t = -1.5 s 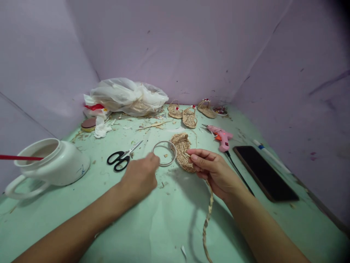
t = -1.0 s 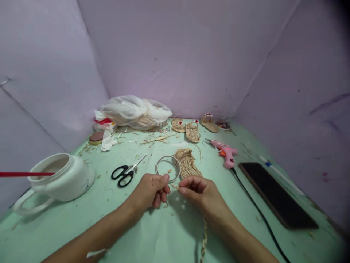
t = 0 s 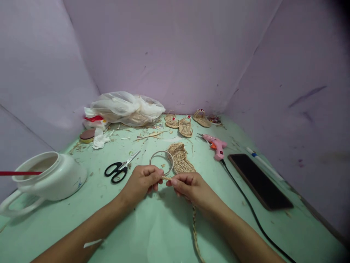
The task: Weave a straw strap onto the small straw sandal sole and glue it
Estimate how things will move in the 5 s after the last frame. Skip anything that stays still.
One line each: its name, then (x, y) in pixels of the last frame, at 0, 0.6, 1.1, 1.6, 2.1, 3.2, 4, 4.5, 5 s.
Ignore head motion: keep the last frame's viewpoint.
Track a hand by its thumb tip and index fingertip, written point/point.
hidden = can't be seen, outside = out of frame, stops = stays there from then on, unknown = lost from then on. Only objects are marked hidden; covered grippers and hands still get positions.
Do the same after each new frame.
braided straw cord: (194, 212) (212, 220) (202, 210) (196, 211) (185, 217) (184, 222) (185, 219) (182, 216) (183, 215)
left hand: (164, 169)/(162, 183) (163, 170)/(156, 183) (150, 157)/(161, 161) (154, 166)/(161, 170) (164, 172)/(161, 183) (168, 177)/(164, 184) (171, 181)/(164, 186) (165, 173)/(161, 181) (164, 169)/(167, 178)
right hand: (168, 181)/(167, 187) (177, 178)/(177, 184) (176, 177)/(176, 189) (175, 170)/(173, 182) (165, 187)/(166, 193) (166, 188)/(164, 194) (166, 191)/(166, 197) (166, 187)/(167, 191) (167, 180)/(168, 183)

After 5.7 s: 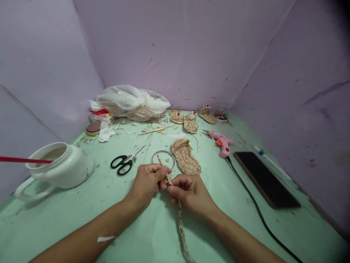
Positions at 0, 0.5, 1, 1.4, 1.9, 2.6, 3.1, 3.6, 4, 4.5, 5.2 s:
braided straw cord: (180, 210) (179, 214) (170, 195) (232, 199) (220, 196) (224, 201) (230, 192) (227, 195) (228, 198) (228, 201) (229, 207)
woven straw sandal sole: (185, 157) (185, 157) (185, 157) (185, 157) (185, 158) (181, 181) stops
metal ring: (163, 161) (163, 161) (163, 161) (163, 161) (157, 154) (129, 141) stops
left hand: (172, 167)/(170, 176) (166, 164)/(166, 171) (160, 158)/(161, 164) (153, 151)/(151, 158) (159, 169)/(164, 166) (169, 167)/(167, 157) (166, 153)/(175, 151) (169, 158)/(170, 161) (168, 161)/(168, 163) (169, 165)/(169, 166) (172, 166)/(169, 167)
right hand: (166, 189)/(169, 192) (166, 193)/(170, 203) (166, 196)/(171, 207) (203, 149)/(202, 158) (192, 159)/(199, 155) (204, 159)/(207, 175) (203, 155)/(218, 169) (202, 159)/(201, 157) (204, 166)/(200, 165) (202, 170)/(202, 172) (201, 173)/(196, 173)

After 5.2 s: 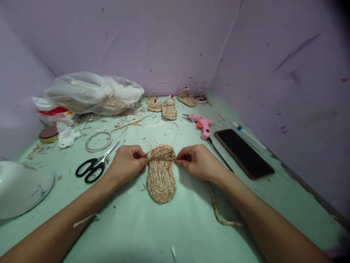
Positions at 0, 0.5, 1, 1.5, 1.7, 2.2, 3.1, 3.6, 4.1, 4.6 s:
braided straw cord: (210, 191) (210, 190) (210, 192) (211, 192) (211, 192) (216, 193) (215, 187) (216, 189) (215, 190) (218, 193)

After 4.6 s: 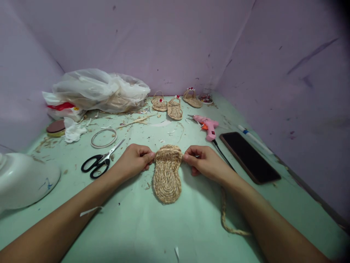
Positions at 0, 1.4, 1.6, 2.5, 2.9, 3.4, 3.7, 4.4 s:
braided straw cord: (224, 196) (225, 203) (219, 209) (218, 191) (215, 189) (217, 194) (218, 196) (221, 197)
left hand: (156, 155)/(150, 165) (159, 153)/(157, 144) (164, 167)/(172, 168) (148, 159)/(153, 158) (152, 160)/(155, 161) (154, 160)/(155, 160) stops
right hand: (183, 159)/(186, 162) (180, 169)/(183, 174) (173, 175)/(178, 180) (182, 165)/(185, 169) (180, 165)/(186, 166) (185, 161)/(184, 162) (185, 161)/(183, 162) (192, 167)/(187, 167)

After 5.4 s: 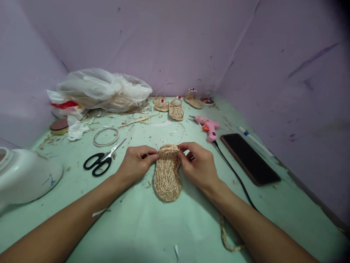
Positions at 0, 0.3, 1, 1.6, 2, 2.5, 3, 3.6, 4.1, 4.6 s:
braided straw cord: (222, 219) (221, 220) (221, 220) (220, 218) (221, 218) (221, 217) (221, 217) (223, 195) (222, 198) (223, 205)
left hand: (158, 156)/(159, 158) (158, 156)/(159, 159) (158, 157)/(161, 160) (163, 151)/(164, 154) (162, 151)/(164, 154) (161, 152)/(162, 154) (163, 150)/(162, 143) (172, 151)/(178, 149) stops
right hand: (181, 153)/(177, 149) (179, 152)/(174, 149) (179, 152)/(174, 150) (178, 153)/(176, 154) (179, 153)/(176, 151) (179, 154)/(175, 151) (180, 154)/(175, 151) (189, 158)/(186, 161) (185, 163)/(185, 166) (186, 164)/(186, 167)

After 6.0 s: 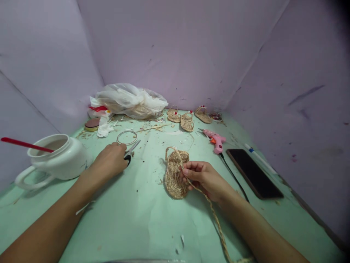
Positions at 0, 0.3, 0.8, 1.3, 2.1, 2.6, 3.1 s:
braided straw cord: (211, 206) (211, 206) (210, 203) (209, 200) (205, 202) (207, 203) (213, 206)
black-handled scissors: hidden (128, 153) (131, 139) (163, 185) (167, 188) (168, 189) (167, 194)
right hand: (181, 172)/(182, 171) (180, 173)/(182, 172) (182, 171)/(183, 169) (182, 168)/(185, 170) (178, 177)/(180, 177) (181, 183)/(182, 179) (186, 189)/(187, 184)

